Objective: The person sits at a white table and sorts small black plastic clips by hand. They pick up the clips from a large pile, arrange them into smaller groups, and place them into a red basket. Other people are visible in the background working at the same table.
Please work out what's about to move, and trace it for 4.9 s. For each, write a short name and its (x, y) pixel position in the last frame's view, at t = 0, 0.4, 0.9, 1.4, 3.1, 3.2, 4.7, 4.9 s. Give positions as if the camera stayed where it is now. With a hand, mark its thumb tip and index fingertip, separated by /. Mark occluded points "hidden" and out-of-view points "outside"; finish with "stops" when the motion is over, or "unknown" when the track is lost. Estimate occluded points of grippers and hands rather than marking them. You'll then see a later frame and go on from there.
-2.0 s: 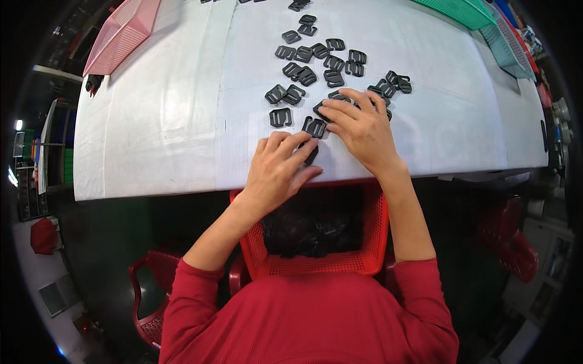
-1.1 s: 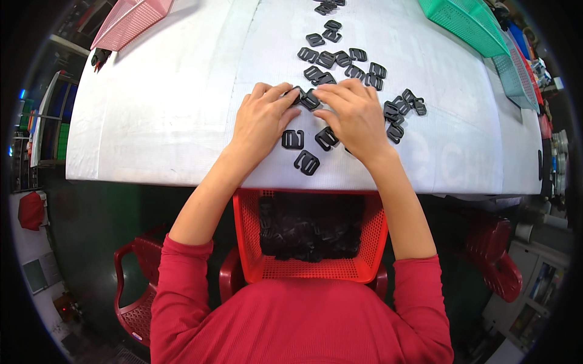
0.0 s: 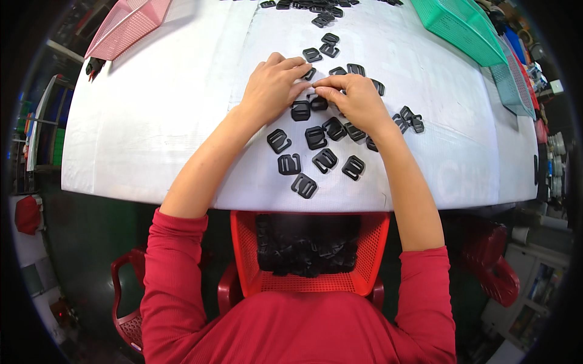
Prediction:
black plastic clip: (308, 73) (296, 68) (295, 74) stops
left hand: (306, 79)/(307, 68) (305, 67)/(304, 56) (347, 109)/(347, 100) (366, 126)/(372, 115) (401, 107)/(401, 95) (396, 97)/(397, 86) (327, 203)/(334, 171) (318, 218)/(329, 193)
right hand: (320, 94)/(316, 90) (356, 79)/(352, 69) (383, 91)/(378, 82) (385, 140)/(388, 127) (396, 149)/(398, 135) (387, 153)/(389, 138) (335, 191)/(340, 167) (339, 216)/(341, 195)

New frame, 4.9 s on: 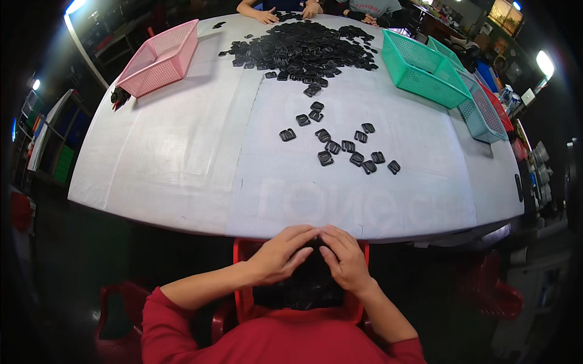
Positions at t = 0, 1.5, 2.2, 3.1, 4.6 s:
bunch of black plastic clips: (339, 145) (315, 213) hidden hidden hidden
bunch of black plastic clips: hidden hidden (301, 79) (321, 110) (324, 136)
left hand: (305, 247)/(314, 225) (312, 210)/(313, 191) (228, 71)/(213, 68) (316, 106)/(316, 97) (292, 187)/(302, 178)
right hand: (324, 246)/(324, 228) (321, 199)/(318, 187) (354, 93)/(363, 85) (323, 97)/(324, 93) (336, 166)/(335, 160)

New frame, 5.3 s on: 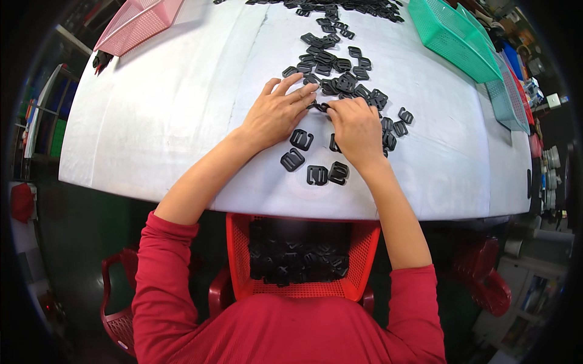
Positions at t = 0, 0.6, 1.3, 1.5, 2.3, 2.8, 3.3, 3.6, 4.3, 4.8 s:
black plastic clip: (292, 160) (292, 160) (292, 160) (292, 160) (292, 160) (292, 160) (281, 204) hidden hidden hidden
black plastic clip: (338, 173) (338, 173) (338, 173) (338, 173) (338, 173) (338, 173) (354, 179) (355, 208) stops
left hand: (303, 110)/(313, 96) (286, 88)/(288, 76) (308, 110)/(323, 101) (297, 109)/(311, 95) (295, 95)/(300, 66) (318, 133)/(327, 107) (329, 189)/(349, 166) (332, 251)/(351, 233) (351, 144)/(363, 133) (365, 156)/(371, 149)
right hand: (328, 114)/(328, 111) (309, 87)/(311, 85) (333, 115)/(335, 109) (352, 131)/(349, 116) (331, 157)/(337, 135) (351, 145)/(352, 130) (364, 132)/(362, 127) (348, 117)/(347, 107) (374, 178)/(374, 168) (390, 169)/(392, 154)

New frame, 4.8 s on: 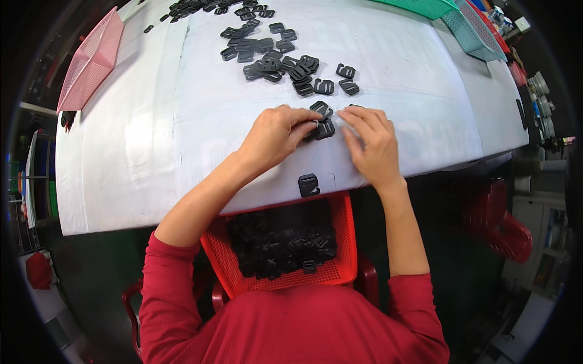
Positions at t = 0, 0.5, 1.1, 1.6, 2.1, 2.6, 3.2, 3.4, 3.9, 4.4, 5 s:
bunch of black plastic clips: hidden hidden hidden hidden hidden hidden hidden hidden (315, 117) (302, 120) hidden
left hand: (311, 127)/(316, 118) (304, 93)/(308, 81) (303, 86)/(301, 78) (313, 75)/(311, 65) (291, 64)/(292, 61) (312, 68)/(315, 57) (290, 95)/(288, 81) (292, 128)/(293, 96) (257, 111)/(249, 83) (284, 121)/(280, 92) (226, 113)/(230, 92)
right hand: (345, 132)/(342, 116) (327, 140)/(329, 129) (344, 98)/(345, 90) (349, 80)/(347, 71) (335, 74)/(333, 63) (346, 65)/(345, 62) (335, 132)/(333, 117) (313, 147)/(311, 124) (358, 77)/(362, 58) (301, 99)/(291, 91) (308, 97)/(305, 83)

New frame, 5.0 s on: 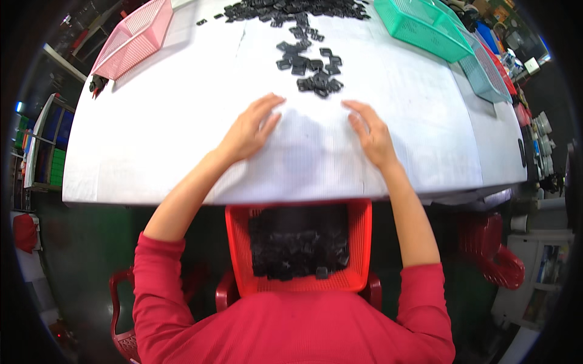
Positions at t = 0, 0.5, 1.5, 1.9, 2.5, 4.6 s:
black plastic clip: hidden hidden (273, 135) (261, 154) (259, 163) (259, 163)
left hand: (277, 116)/(281, 99) (299, 48)/(300, 43) (269, 155)/(275, 131) (261, 165)/(264, 149) (268, 104)/(269, 101) (303, 114)/(303, 104)
right hand: (349, 117)/(346, 105) (311, 46)/(307, 42) (301, 155)/(299, 142) (291, 134)/(289, 122) (287, 89)/(285, 88) (338, 105)/(333, 96)

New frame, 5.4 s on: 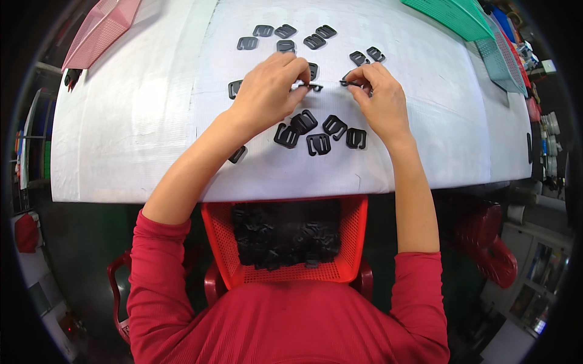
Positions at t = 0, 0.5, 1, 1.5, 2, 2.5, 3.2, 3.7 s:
black plastic clip: (356, 138) (367, 140) (349, 128) (347, 126) (347, 126) (347, 126) hidden hidden
bunch of black plastic clips: hidden hidden hidden (294, 92) (294, 92) (299, 90) (290, 194) hidden
left hand: (301, 96)/(300, 84) (284, 136)/(286, 120) (258, 131)/(260, 113) (276, 115)/(267, 110) (232, 74)/(216, 47) (288, 68)/(298, 53) (281, 179)/(285, 158) (244, 177)/(252, 159)
right hand: (349, 94)/(347, 81) (363, 141)/(363, 124) (345, 135)/(347, 117) (336, 156)/(341, 139) (371, 83)/(387, 60) (330, 73)/(318, 58) (306, 177)/(297, 161) (298, 153)/(297, 125)

